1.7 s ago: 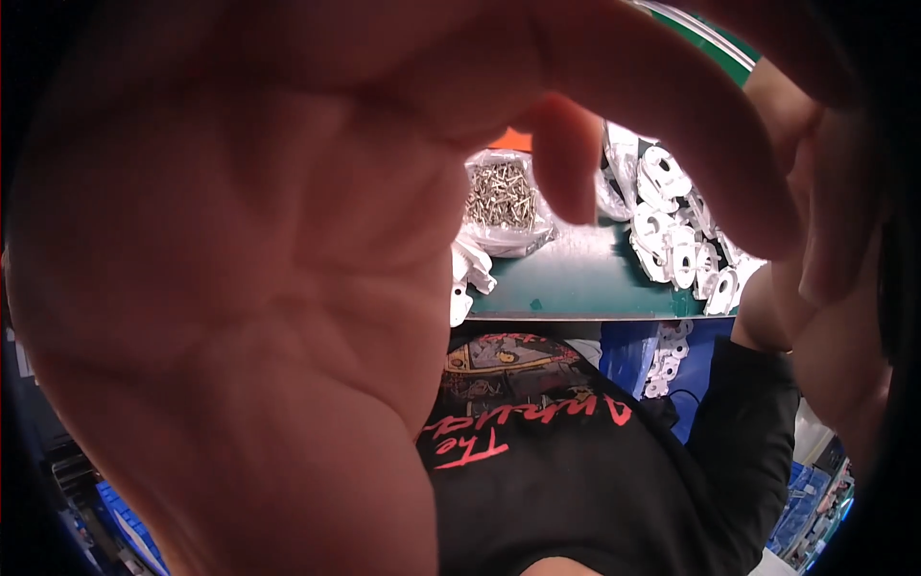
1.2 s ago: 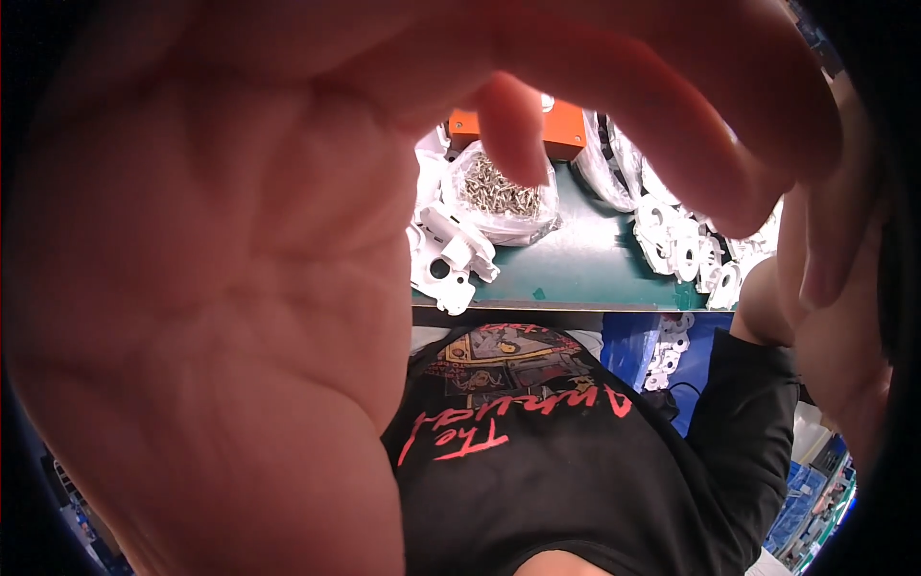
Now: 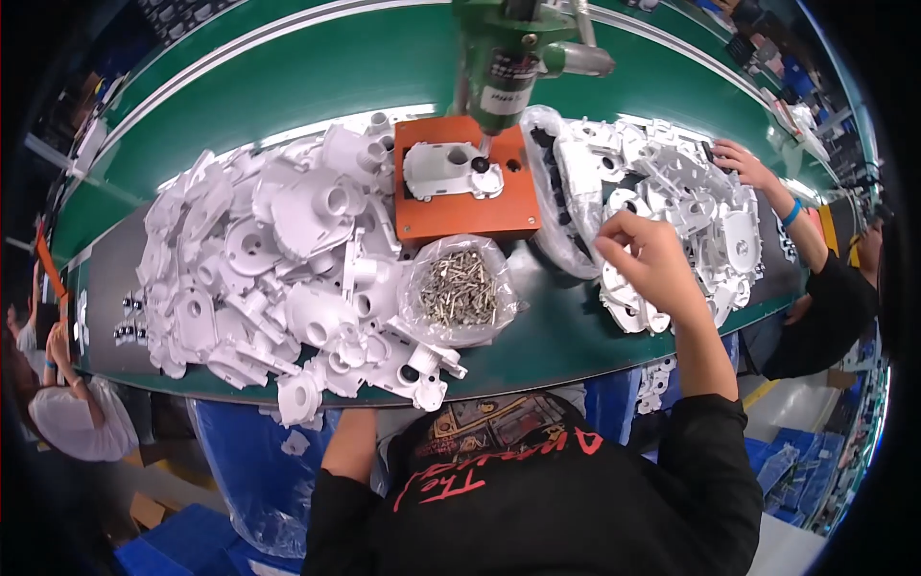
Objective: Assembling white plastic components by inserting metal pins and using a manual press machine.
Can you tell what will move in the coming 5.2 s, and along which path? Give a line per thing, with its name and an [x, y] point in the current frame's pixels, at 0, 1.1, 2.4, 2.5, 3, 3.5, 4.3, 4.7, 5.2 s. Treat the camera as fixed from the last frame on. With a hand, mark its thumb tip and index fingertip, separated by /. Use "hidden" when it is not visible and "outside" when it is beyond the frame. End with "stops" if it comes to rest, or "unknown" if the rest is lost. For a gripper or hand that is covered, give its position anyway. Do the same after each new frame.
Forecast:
white plastic housing with tube: [419, 380] [419, 380] [413, 400] [400, 413] [396, 411] [456, 410] [514, 373] [450, 351] [398, 378]
white plastic cover plate with hole: hidden [593, 130] [497, 372] [489, 375] [504, 382] [471, 405] [523, 375] [462, 364] [410, 394]
left hand: [389, 353]/[380, 335] [412, 421]/[410, 408] [410, 397]/[404, 375] [392, 401]/[394, 380] [377, 394]/[386, 372] [432, 401]/[425, 373] [484, 420]/[449, 384] [441, 380]/[420, 365] [382, 403]/[366, 384]
right hand: [604, 243]/[608, 240] [581, 130]/[585, 109] [507, 382]/[471, 348] [502, 386]/[467, 352] [524, 350]/[465, 357] [454, 461]/[443, 333] [529, 446]/[524, 273] [489, 442]/[507, 299] [565, 160]/[549, 139]

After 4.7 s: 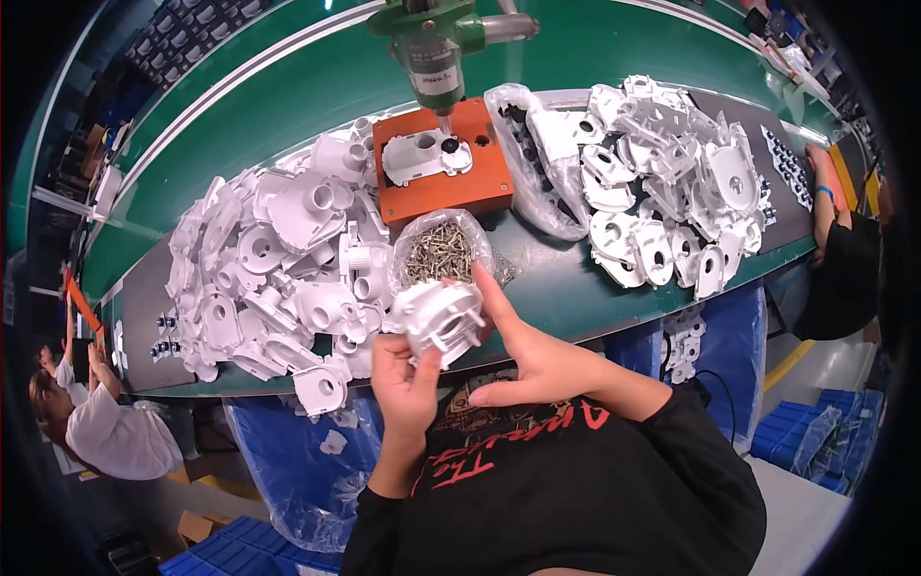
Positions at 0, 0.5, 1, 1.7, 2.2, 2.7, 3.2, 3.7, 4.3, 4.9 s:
white plastic assembly with black wheel: [424, 156] [424, 156] [424, 156] [419, 150] [400, 155] [416, 155] [400, 160] [535, 71] [546, 67] [546, 67]
white plastic housing with tube: [432, 317] [397, 348] [412, 361] [450, 368] [456, 367] [460, 366] [464, 365] [463, 367] [434, 190] [439, 152]
white plastic cover plate with hole: [452, 331] [411, 367] [412, 380] [446, 386] [453, 385] [456, 385] [459, 385] [460, 385] [424, 206] hidden
left hand: [432, 348]/[412, 336] [386, 377]/[370, 360] [390, 385]/[382, 373] [426, 388]/[420, 378] [431, 388]/[425, 375] unknown
right hand: [476, 402]/[477, 262] [521, 127]/[505, 113] [528, 19]/[513, 15] [447, 146]/[438, 126] [438, 155]/[431, 126] [464, 150]/[462, 126] [435, 155]/[436, 155] [567, 81]/[560, 89] [544, 181]/[526, 179] [544, 135]/[531, 135]

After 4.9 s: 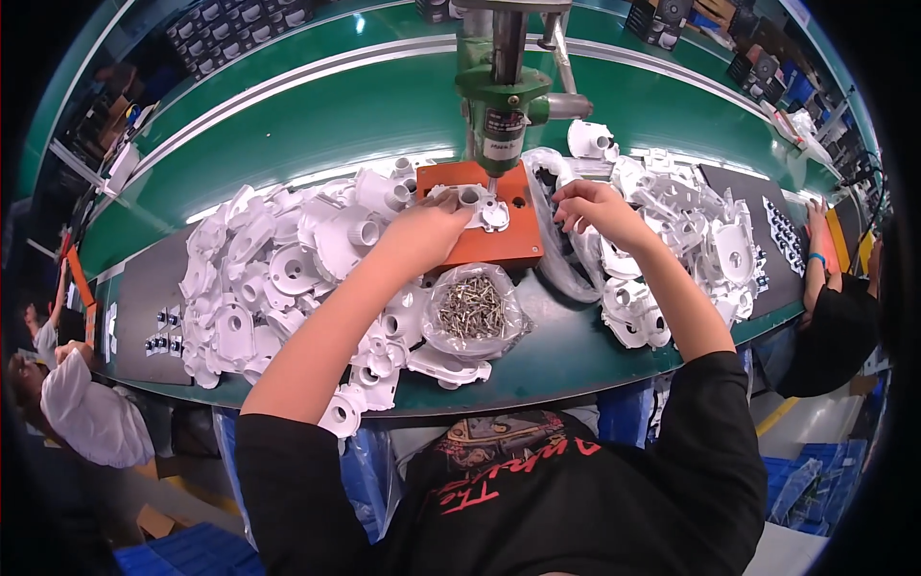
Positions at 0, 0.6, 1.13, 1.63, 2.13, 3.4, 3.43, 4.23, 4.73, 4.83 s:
white plastic assembly with black wheel: [591, 141] [594, 123] [702, 152] stops
metal pin: hidden hidden hidden hidden hidden hidden hidden [503, 208] [490, 187] [489, 190]
right hand: [569, 203]/[557, 200] [591, 141]/[583, 133] [569, 192]/[572, 190] [547, 183]/[541, 176] [500, 191]/[498, 188] [473, 304]/[469, 293] [473, 305]/[469, 294] [510, 209]/[508, 211] [493, 186]/[494, 185] [492, 191]/[494, 187]

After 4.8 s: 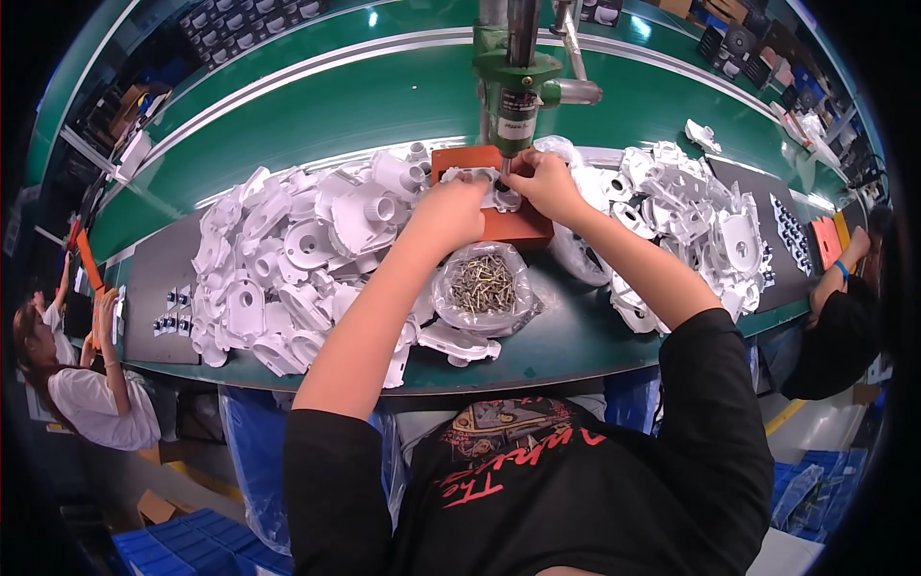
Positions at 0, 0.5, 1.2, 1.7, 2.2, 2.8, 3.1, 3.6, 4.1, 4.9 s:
white plastic housing with tube: [481, 186] [480, 185] [479, 187] [473, 181] [482, 180] [496, 170] [490, 181] [507, 182] [485, 176] [409, 66]
metal press lever: [574, 48] [574, 48] [574, 48] [574, 48] [577, 41] [618, 188] [646, 109] [577, 36] [571, 41] [571, 41]
left hand: [469, 208]/[472, 192] [468, 208]/[472, 190] [469, 205]/[474, 185] [476, 202]/[475, 195] [479, 197]/[474, 194] [476, 206]/[474, 202] [471, 206]/[466, 207] [484, 190]/[464, 191] [470, 176]/[472, 147] [384, 215]/[368, 171]
right hand: [506, 176]/[509, 172] [516, 192]/[505, 178] [537, 207]/[511, 187] [596, 36]/[595, 22] outside [597, 366]/[633, 336] [691, 253]/[650, 255] [595, 46]/[580, 44] [620, 225]/[627, 213] [615, 224]/[621, 199]

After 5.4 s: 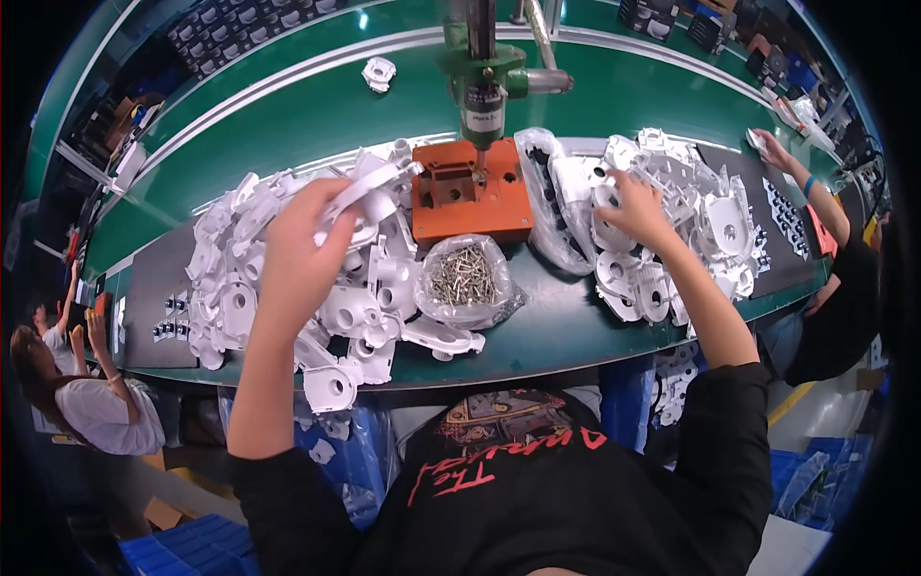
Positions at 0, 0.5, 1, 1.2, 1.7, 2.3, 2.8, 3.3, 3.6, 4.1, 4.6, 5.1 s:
white plastic housing with tube: [366, 192] [483, 310] [489, 316] [499, 309] [528, 280] [496, 190] [480, 186] [482, 186] [480, 181] [478, 188] [467, 190] [465, 188]
white plastic cover plate with hole: [610, 199] [545, 317] [529, 322] [530, 308] [535, 286] [484, 187] hidden hidden hidden hidden hidden hidden
metal pin: hidden hidden hidden hidden hidden hidden hidden hidden hidden hidden [504, 183] [548, 164]
left hand: [356, 225]/[355, 204] [450, 302]/[429, 251] [504, 321]/[479, 288] [517, 326]/[488, 273] [515, 314]/[498, 297] [469, 188]/[469, 175] [465, 194]/[463, 185] [448, 190]/[460, 183] [452, 191]/[460, 185] [452, 202]/[455, 197] stops
right hand: [603, 213]/[613, 175] [540, 294]/[501, 204] [502, 347]/[509, 239] [506, 343]/[528, 236] [534, 347]/[551, 222] [493, 286]/[487, 261] [465, 279]/[465, 264] [444, 274]/[446, 263] [443, 274]/[445, 265] [443, 274]/[447, 269] [507, 185]/[506, 186] [554, 161]/[552, 160]

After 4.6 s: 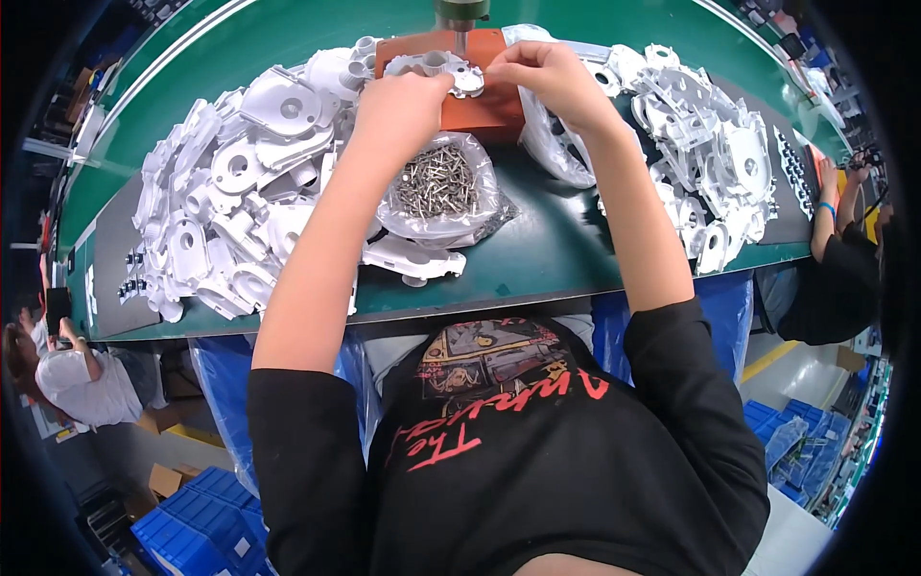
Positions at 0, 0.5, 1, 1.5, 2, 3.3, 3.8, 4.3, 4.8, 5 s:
white plastic housing with tube: [439, 72] [438, 70] [434, 71] [434, 71] [433, 71] [434, 70] [432, 69] [433, 70] [458, 69] [435, 73]
metal pin: [486, 72] [540, 57] [512, 56] [484, 57] [456, 59] [460, 59] hidden hidden hidden hidden
small black wheel: hidden hidden hidden [531, 50] [460, 66] [461, 68] [460, 70] [454, 65] stops
right hand: [491, 73]/[489, 76] [548, 55]/[545, 54] [546, 89]/[542, 84] [537, 56]/[526, 46] [463, 68]/[465, 58] [463, 60]/[468, 54] [480, 99]/[469, 71] [475, 84]/[471, 70] unknown

